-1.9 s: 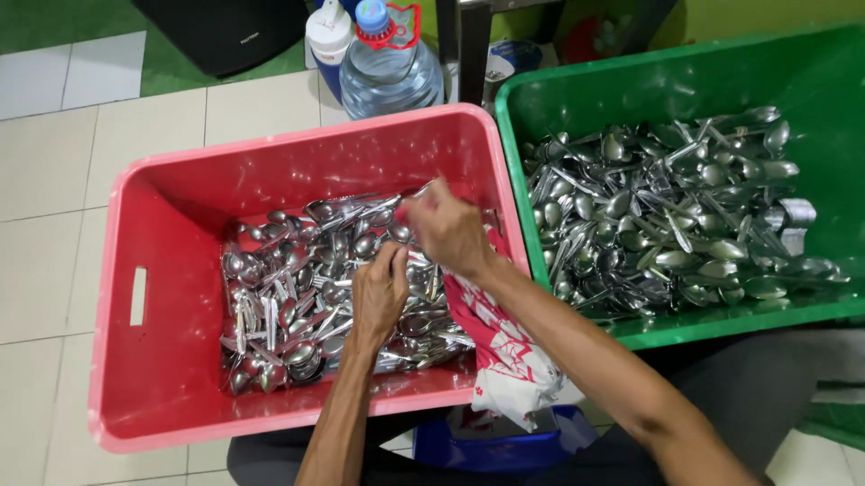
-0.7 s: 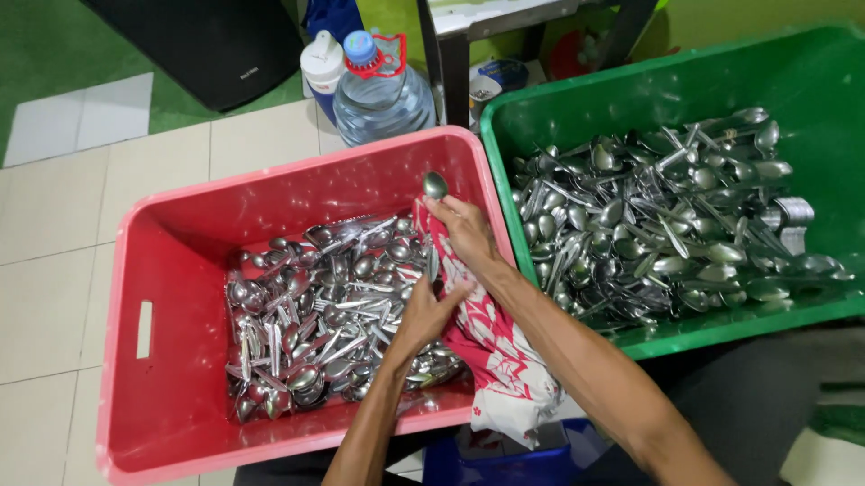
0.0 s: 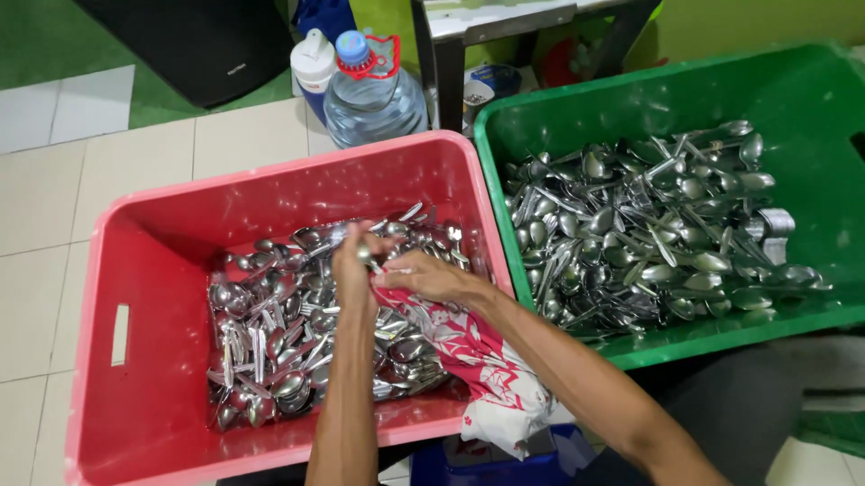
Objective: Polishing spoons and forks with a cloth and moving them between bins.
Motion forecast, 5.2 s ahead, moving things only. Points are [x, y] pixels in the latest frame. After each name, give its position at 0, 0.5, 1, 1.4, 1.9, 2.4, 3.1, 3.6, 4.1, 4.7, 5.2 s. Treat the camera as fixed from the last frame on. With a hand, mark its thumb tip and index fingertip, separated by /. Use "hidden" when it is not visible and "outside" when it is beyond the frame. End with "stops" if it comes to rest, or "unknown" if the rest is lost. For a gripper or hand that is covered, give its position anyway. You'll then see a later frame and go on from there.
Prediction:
red and white floral cloth: [480, 362] [486, 359] [502, 386] [483, 374] [484, 370] [491, 373] [479, 366] [479, 363] [487, 366] [485, 355] [480, 353]
steel spoon: [376, 266] [361, 278] [349, 288] [343, 276] [367, 266] [373, 264] [372, 259] [379, 203] [395, 181] [366, 231] [397, 240]
left hand: [348, 226]/[372, 225] [339, 241]/[332, 226] [293, 257]/[306, 250] [282, 234]/[299, 217] [337, 230]/[374, 219] [344, 234]/[365, 216] [342, 229]/[371, 216] [312, 239]/[348, 226] [391, 259]/[406, 257] [364, 246]/[382, 249] [387, 263]/[412, 273]
right hand: [386, 283]/[393, 296] [399, 243]/[399, 240] [379, 315]/[370, 310] [383, 300]/[395, 303] [375, 255]/[370, 238] [388, 285]/[378, 282] [378, 278]/[374, 275] [395, 250]/[392, 260] [414, 226]/[414, 228] [428, 225]/[415, 210] [418, 212]/[416, 205]

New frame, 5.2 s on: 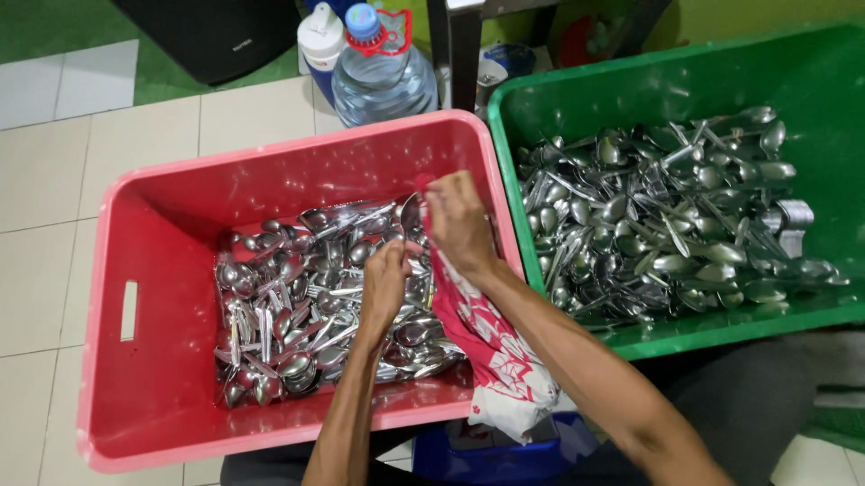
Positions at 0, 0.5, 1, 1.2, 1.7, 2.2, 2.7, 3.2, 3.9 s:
red and white floral cloth: [489, 344] [497, 355] [482, 326] [495, 361] [484, 360] [487, 353] [498, 376] [483, 359] [483, 357]
steel spoon: [409, 227] [405, 220] [401, 213] [420, 208] [382, 257] [335, 287] [365, 261] [361, 261] [432, 181]
left hand: [398, 250]/[423, 261] [401, 254]/[409, 261] [399, 244]/[412, 236] [435, 260]/[433, 234] [362, 224]/[397, 219] [279, 233]/[324, 221] [353, 227]/[371, 213] [315, 223]/[347, 223] [365, 172]/[387, 151]
right hand: [431, 198]/[430, 191] [403, 226]/[389, 207] [463, 202]/[451, 192] [411, 239]/[408, 226] [382, 277]/[377, 289] [400, 259]/[405, 279] [385, 287]/[361, 268] [387, 294]/[391, 299] [396, 291]/[410, 294]

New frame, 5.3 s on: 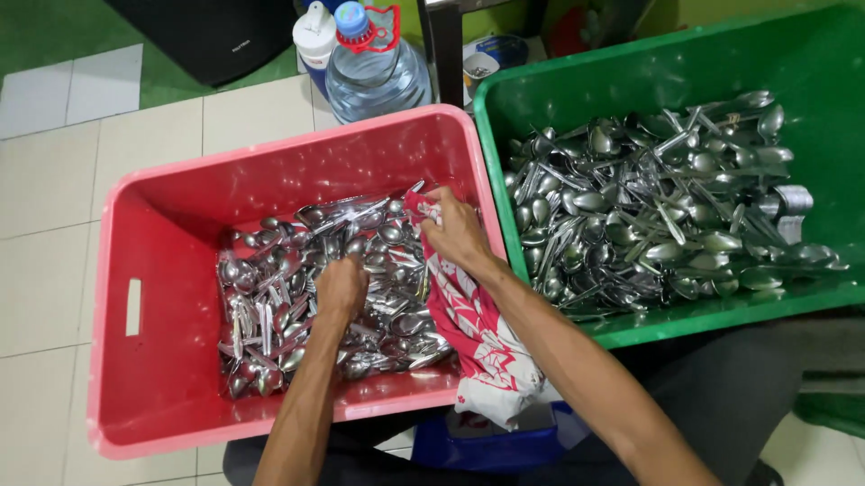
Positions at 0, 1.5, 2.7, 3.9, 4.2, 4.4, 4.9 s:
steel spoon: hidden hidden [391, 228] [393, 214] [392, 222] [403, 216] [403, 209]
left hand: [363, 279]/[360, 275] [414, 259]/[412, 246] [386, 246]/[399, 263] [377, 244]/[393, 252] [380, 241]/[396, 257] [388, 245]/[402, 261] [386, 246]/[397, 261]
right hand: [426, 227]/[423, 199] [435, 195]/[439, 192] [406, 216]/[400, 198] [446, 176]/[446, 152] [398, 222]/[390, 195] [423, 186]/[414, 172] [430, 181]/[426, 176]

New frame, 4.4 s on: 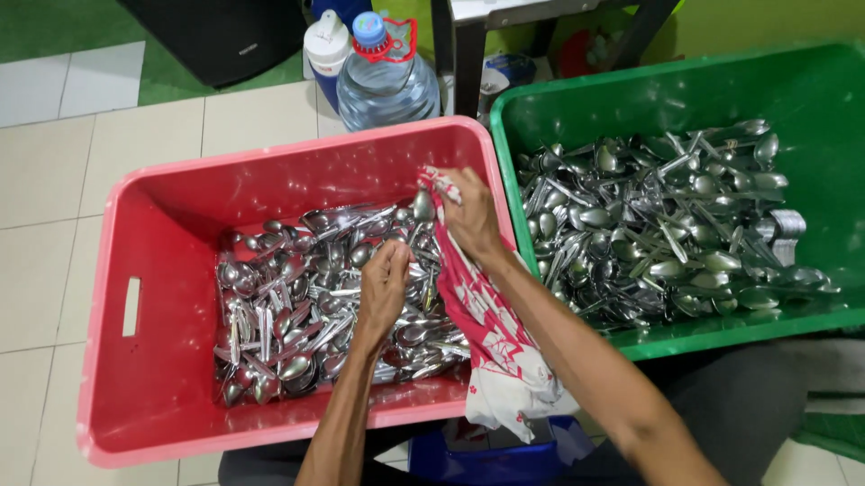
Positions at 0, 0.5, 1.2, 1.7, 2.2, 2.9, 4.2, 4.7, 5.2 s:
red and white floral cloth: [492, 331] [487, 329] [469, 320] [470, 326] [490, 343] [475, 347] [480, 337] stops
steel spoon: [418, 220] [418, 213] [389, 201] [408, 206] [433, 223] [388, 250] [347, 221] [424, 236] [412, 225]
left hand: [402, 248]/[414, 265] [399, 249]/[409, 264] [391, 243]/[403, 252] [411, 236]/[411, 254] [409, 231]/[416, 212] [367, 211]/[385, 232] [343, 229]/[359, 228] [418, 256]/[434, 253] [407, 243]/[404, 224]
right hand: [437, 192]/[429, 177] [444, 187]/[440, 182] [431, 211]/[420, 234] [444, 205]/[420, 211] [425, 225]/[437, 247] [402, 268]/[418, 285] [431, 224]/[433, 227] [448, 211]/[435, 199] [440, 224]/[440, 205]

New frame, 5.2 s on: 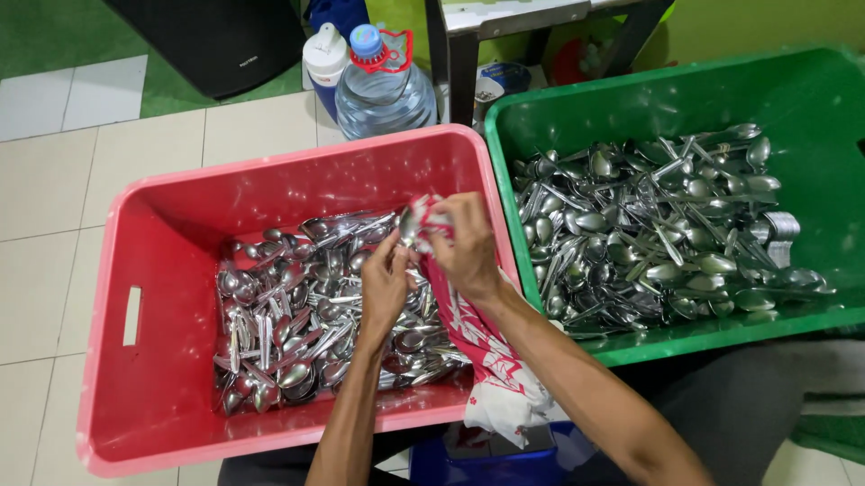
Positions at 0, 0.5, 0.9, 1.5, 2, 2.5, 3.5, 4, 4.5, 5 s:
red and white floral cloth: [480, 340] [480, 320] [478, 344] [472, 365] [492, 368] [496, 343] [478, 291] [491, 327] [449, 383] [497, 351]
steel spoon: [407, 232] [400, 227] [412, 242] [366, 269] [363, 277] [323, 280] hidden hidden hidden hidden
left hand: [403, 251]/[399, 232] [400, 245]/[391, 230] [418, 250]/[423, 248] [339, 229]/[370, 228] [329, 227]/[372, 224] [265, 243]/[293, 233] [471, 358]/[487, 366] [416, 415]/[425, 429] [366, 349]/[388, 352] [497, 389]/[484, 358]
right hand: [435, 231]/[434, 213] [467, 208]/[456, 199] [416, 235]/[419, 226] [380, 297]/[381, 306] [413, 259]/[396, 225] [384, 315]/[374, 300] [492, 171]/[480, 185] [529, 199]/[510, 223] [492, 359]/[477, 346] [494, 330]/[465, 299]

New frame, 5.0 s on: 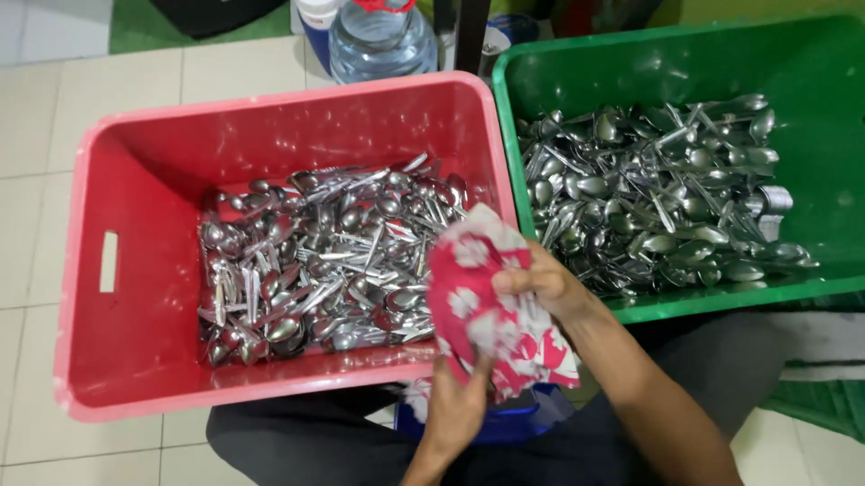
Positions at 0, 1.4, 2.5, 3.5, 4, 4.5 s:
red and white floral cloth: [493, 308] [464, 329] [457, 336] [443, 326] [446, 326] [453, 319]
steel spoon: hidden hidden [329, 206] [339, 228] [328, 222] [391, 140]
left hand: [491, 346]/[478, 316] [330, 238]/[327, 227] [330, 205]/[336, 209] [339, 203]/[340, 221] [309, 197]/[315, 204] [413, 226]/[400, 202]
right hand: [494, 285]/[463, 254] [416, 274]/[413, 234] [376, 214]/[359, 188] [357, 244]/[367, 251] [365, 259]/[361, 262] [400, 180]/[409, 188]

